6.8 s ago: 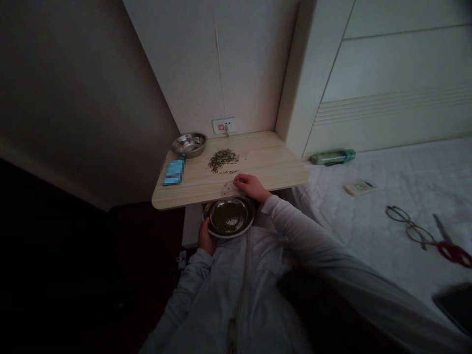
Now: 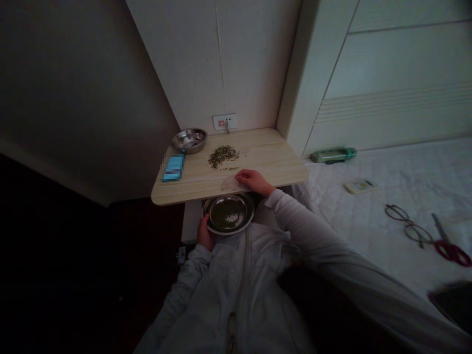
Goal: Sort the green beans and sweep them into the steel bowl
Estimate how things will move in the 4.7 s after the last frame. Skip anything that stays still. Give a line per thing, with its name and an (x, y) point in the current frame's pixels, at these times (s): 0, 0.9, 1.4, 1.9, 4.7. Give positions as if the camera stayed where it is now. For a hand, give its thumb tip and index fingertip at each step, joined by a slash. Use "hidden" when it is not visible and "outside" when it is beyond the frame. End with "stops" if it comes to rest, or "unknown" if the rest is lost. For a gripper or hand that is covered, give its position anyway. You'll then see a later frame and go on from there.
clear plastic scraper: (231, 184) (230, 185) (239, 173) (210, 184) (233, 160)
right hand: (237, 178)/(236, 180) (235, 180)/(234, 182) (245, 167)/(243, 171) (214, 184)/(217, 183) (239, 156)/(237, 156)

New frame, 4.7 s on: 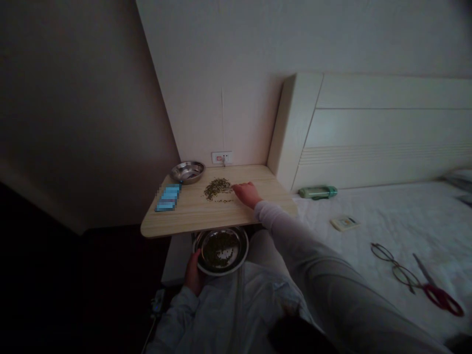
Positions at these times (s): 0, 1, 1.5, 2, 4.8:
steel bowl with green beans: hidden (220, 251) (224, 260) (226, 263) (225, 247)
clear plastic scraper: (229, 193) (216, 198) (217, 195) (206, 198) (250, 205)
right hand: (235, 190)/(233, 190) (223, 199)/(221, 199) (228, 192)/(225, 192) (216, 198)/(210, 198) (257, 205)/(255, 205)

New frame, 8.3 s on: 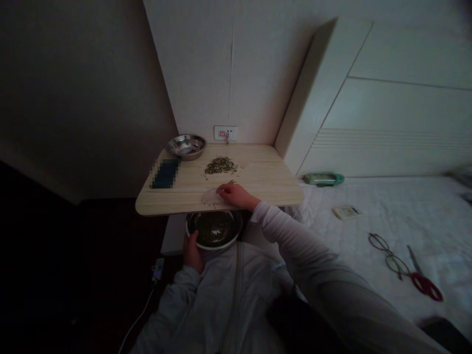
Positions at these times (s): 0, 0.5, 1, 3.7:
steel bowl with green beans: (214, 228) (213, 228) (213, 229) (191, 196)
clear plastic scraper: (212, 197) (214, 205) (220, 185) (248, 179)
left hand: (197, 231)/(197, 225) (203, 239)/(199, 233) (204, 241)/(198, 234) (171, 199)/(173, 198)
right hand: (221, 194)/(216, 193) (224, 202)/(219, 203) (228, 184)/(226, 183) (258, 182)/(256, 182)

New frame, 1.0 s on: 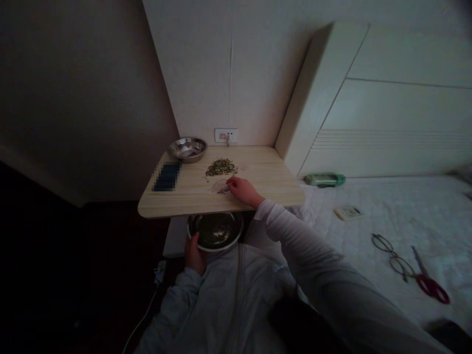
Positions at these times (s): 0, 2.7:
steel bowl with green beans: (215, 230) (192, 198)
clear plastic scraper: (221, 187) (249, 181)
left hand: (205, 243)/(200, 235) (173, 201)/(174, 200)
right hand: (229, 185)/(226, 184) (258, 184)/(257, 183)

